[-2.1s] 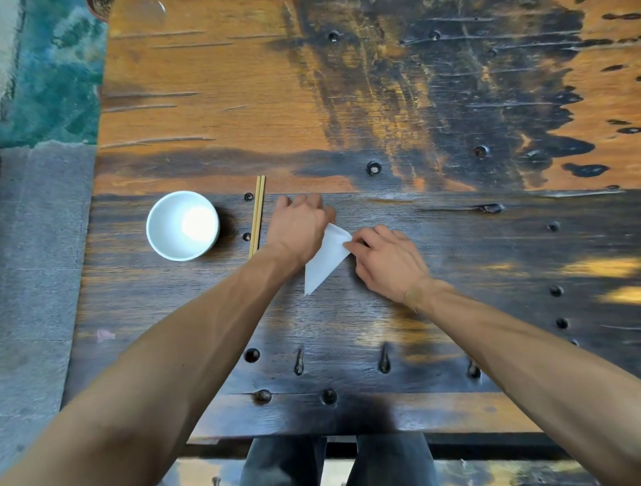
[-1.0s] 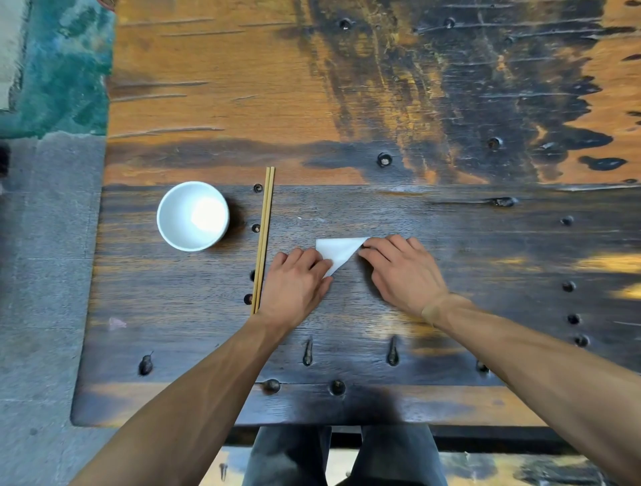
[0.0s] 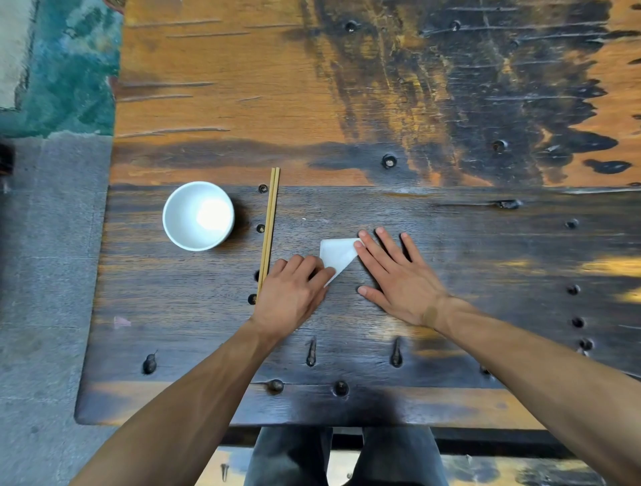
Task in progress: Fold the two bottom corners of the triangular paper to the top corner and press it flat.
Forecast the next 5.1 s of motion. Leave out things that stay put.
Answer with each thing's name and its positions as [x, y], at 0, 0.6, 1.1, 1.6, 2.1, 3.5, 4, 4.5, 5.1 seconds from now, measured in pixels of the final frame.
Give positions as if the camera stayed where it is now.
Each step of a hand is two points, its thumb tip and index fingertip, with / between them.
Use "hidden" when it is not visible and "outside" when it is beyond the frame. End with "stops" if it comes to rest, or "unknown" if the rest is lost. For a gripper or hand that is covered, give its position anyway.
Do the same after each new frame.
left hand: [325, 282]/[326, 268] [317, 284]/[322, 273] [313, 280]/[314, 274] [313, 280]/[314, 275] [310, 283]/[313, 275] [312, 289]/[312, 282] [310, 300]/[318, 282] [309, 291]/[310, 275] [316, 283]/[312, 284]
right hand: [361, 286]/[362, 242] [350, 285]/[348, 240] [380, 259]/[381, 230] [373, 242]/[372, 238] [378, 243]/[374, 241] [339, 299]/[334, 254] [336, 297]/[333, 253] [331, 293]/[329, 249] [329, 281]/[328, 241]

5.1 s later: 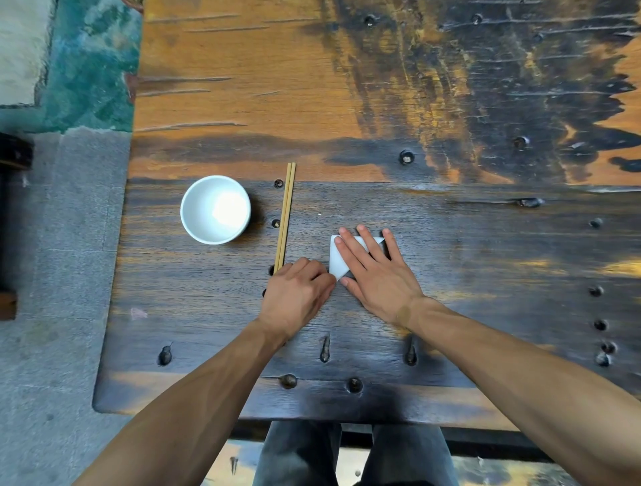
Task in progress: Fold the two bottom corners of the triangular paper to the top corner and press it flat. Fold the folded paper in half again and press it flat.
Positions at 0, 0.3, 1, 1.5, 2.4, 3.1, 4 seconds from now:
left hand: [331, 279]/[327, 280] [334, 282]/[331, 282] [343, 283]/[336, 263] [348, 284]/[340, 251] [357, 275]/[334, 233] [357, 299]/[346, 256] [343, 249]/[343, 235]
right hand: [344, 277]/[343, 237] [344, 281]/[343, 238] [353, 278]/[357, 233] [361, 284]/[366, 239] [360, 287]/[360, 242] [359, 287]/[359, 242] [363, 252]/[363, 230]

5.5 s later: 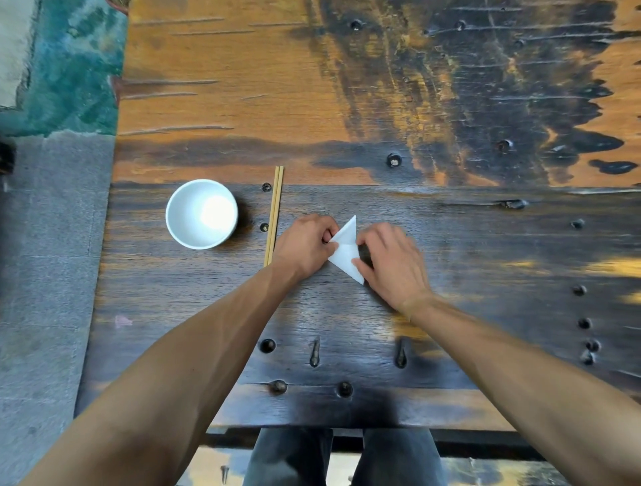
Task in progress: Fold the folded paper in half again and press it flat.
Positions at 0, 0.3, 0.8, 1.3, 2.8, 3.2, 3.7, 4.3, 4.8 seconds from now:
white folded paper: [347, 248] [347, 254] [350, 261] stops
left hand: [333, 243]/[337, 237] [333, 244]/[341, 236] [329, 258]/[337, 253] [327, 260]/[336, 256] [326, 270]/[336, 265] [330, 297]/[337, 264] [332, 304]/[338, 263] [335, 306]/[327, 259] [339, 302]/[335, 257]
right hand: [357, 261]/[362, 243] [360, 282]/[357, 267] [373, 290]/[364, 270] [378, 294]/[368, 279] [380, 302]/[365, 274] [365, 286]/[355, 250] [361, 299]/[356, 256] [359, 302]/[355, 257] [365, 302]/[353, 260]

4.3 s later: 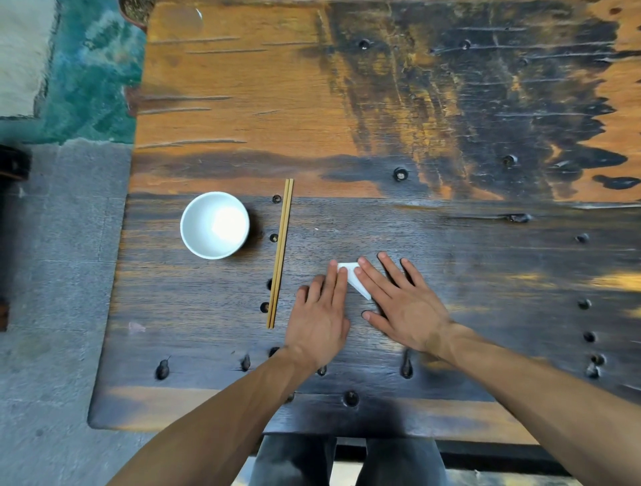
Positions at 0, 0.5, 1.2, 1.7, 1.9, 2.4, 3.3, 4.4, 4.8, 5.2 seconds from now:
white folded paper: [355, 277] [357, 275] [356, 273] [357, 276] [356, 278] [333, 254] [324, 244] [331, 249] stops
left hand: [342, 316]/[335, 270] [346, 312]/[342, 268] [338, 312]/[340, 271] [336, 312]/[340, 271] [333, 313]/[339, 271] [314, 291]/[320, 257] [311, 296]/[323, 260] [333, 272]/[324, 233] [338, 273]/[324, 234] [339, 271]/[325, 228]
right hand: [366, 313]/[362, 268] [371, 312]/[360, 271] [372, 319]/[360, 279] [356, 275]/[353, 251] [355, 278]/[357, 262] [337, 252]/[342, 253] [334, 258]/[328, 226] [337, 280]/[340, 240] [337, 279]/[341, 240] [340, 287]/[338, 247]

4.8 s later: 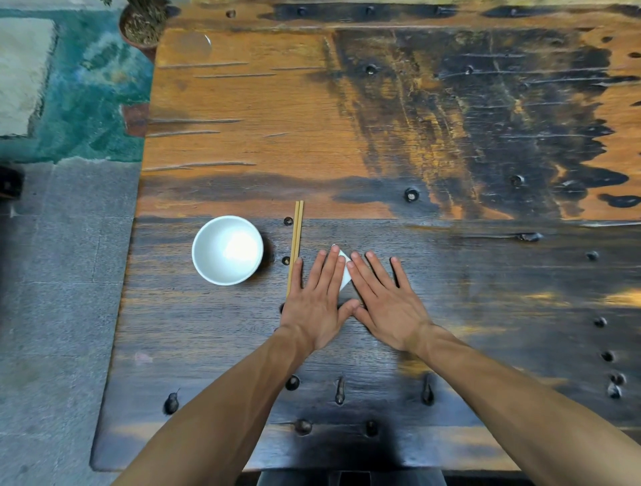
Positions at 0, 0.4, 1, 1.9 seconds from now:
left hand: [354, 297]/[337, 256] [354, 294]/[339, 250] [350, 314]/[337, 268] [334, 333]/[332, 291]

